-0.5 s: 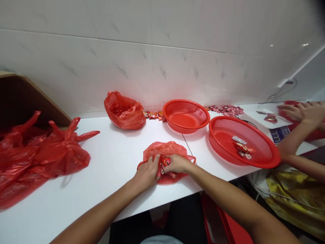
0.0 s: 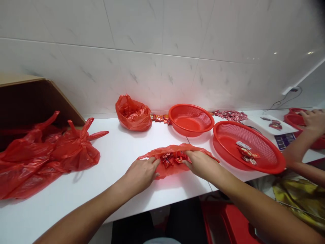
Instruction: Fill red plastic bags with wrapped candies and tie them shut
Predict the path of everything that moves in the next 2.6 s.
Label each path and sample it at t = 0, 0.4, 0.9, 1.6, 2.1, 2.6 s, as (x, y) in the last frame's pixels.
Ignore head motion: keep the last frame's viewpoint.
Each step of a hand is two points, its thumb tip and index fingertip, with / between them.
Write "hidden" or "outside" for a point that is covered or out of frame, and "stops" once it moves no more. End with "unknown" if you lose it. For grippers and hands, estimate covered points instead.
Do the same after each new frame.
red plastic bag: (174, 161) (181, 169) (187, 162) (152, 160) (164, 161) (153, 173)
handful of wrapped candies: (172, 159) (175, 167) (175, 162) hidden hidden hidden
left hand: (155, 172)/(159, 165) (157, 171)/(159, 161) (159, 148)/(156, 154) (153, 137)/(155, 132) (161, 155)/(165, 139) (159, 150)/(158, 157)
right hand: (184, 162)/(184, 160) (211, 174)/(202, 159) (229, 157)/(228, 165) (154, 132)/(151, 149) (161, 150)/(160, 150) (161, 153)/(157, 158)

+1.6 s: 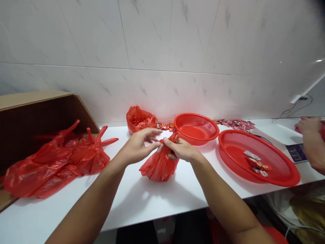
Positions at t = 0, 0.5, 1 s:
red plastic bag: (160, 163) (171, 165) (161, 176)
left hand: (162, 142)/(163, 138) (169, 159)/(172, 144) (167, 154)/(166, 162)
right hand: (162, 137)/(160, 153) (169, 154)/(167, 155) (168, 157)/(165, 162)

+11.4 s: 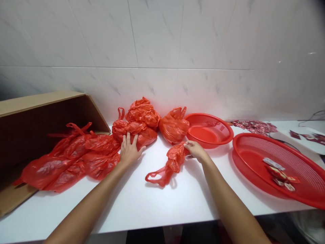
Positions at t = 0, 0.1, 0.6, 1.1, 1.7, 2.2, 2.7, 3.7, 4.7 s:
red plastic bag: (171, 163) (178, 167) (182, 185) (190, 164) (195, 169) (194, 174) (190, 174) (191, 167) (202, 177)
left hand: (143, 146)/(136, 135) (140, 145)/(135, 137) (182, 164)/(185, 161) (180, 157)/(181, 153) (194, 185)/(202, 186) unknown
right hand: (182, 145)/(185, 148) (187, 147)/(191, 150) (201, 163)/(202, 160) (199, 181)/(193, 170) (217, 174)/(206, 165) (226, 174)/(219, 167) (233, 179)/(233, 168) (202, 178)/(201, 180) (201, 183)/(201, 169)

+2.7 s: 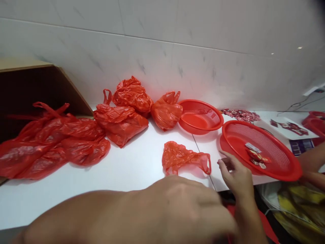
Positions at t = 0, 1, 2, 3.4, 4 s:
red plastic bag: (180, 158) (181, 151) (190, 160) (194, 170) (184, 166)
large red plastic colander: (259, 150) (259, 150) (259, 150) (267, 149) (194, 113)
bunch of red, gold and silver candy packets: (256, 156) (256, 156) (256, 156) (263, 159) (205, 123)
left hand: (197, 235)/(214, 238) (189, 165)/(189, 165) (175, 169)/(182, 163) (176, 187)/(179, 172) (163, 169)/(169, 167)
right hand: (219, 161)/(219, 151) (190, 161)/(189, 163) (188, 166)/(189, 154) (273, 179)/(263, 173) (207, 147)/(201, 144)

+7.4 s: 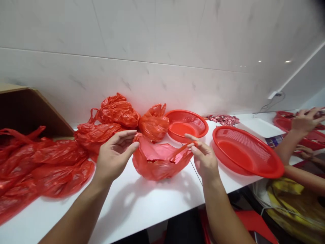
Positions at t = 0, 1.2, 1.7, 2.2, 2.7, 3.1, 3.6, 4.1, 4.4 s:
red plastic bag: (160, 161) (191, 173) (187, 177) (182, 171) (187, 178) (160, 203) (97, 189) (14, 170) (14, 170)
left hand: (140, 144)/(135, 133) (185, 182)/(184, 147) (184, 159)/(190, 162) (162, 157)/(162, 157) (192, 196)/(192, 172) (167, 225)/(178, 206) unknown
right hand: (191, 147)/(188, 148) (186, 158)/(181, 166) (188, 167)/(182, 166) (209, 178)/(204, 178) (186, 180)/(187, 189) (159, 215)/(161, 218) (182, 192)/(179, 190) (189, 190)/(188, 193) (190, 189)/(189, 193)

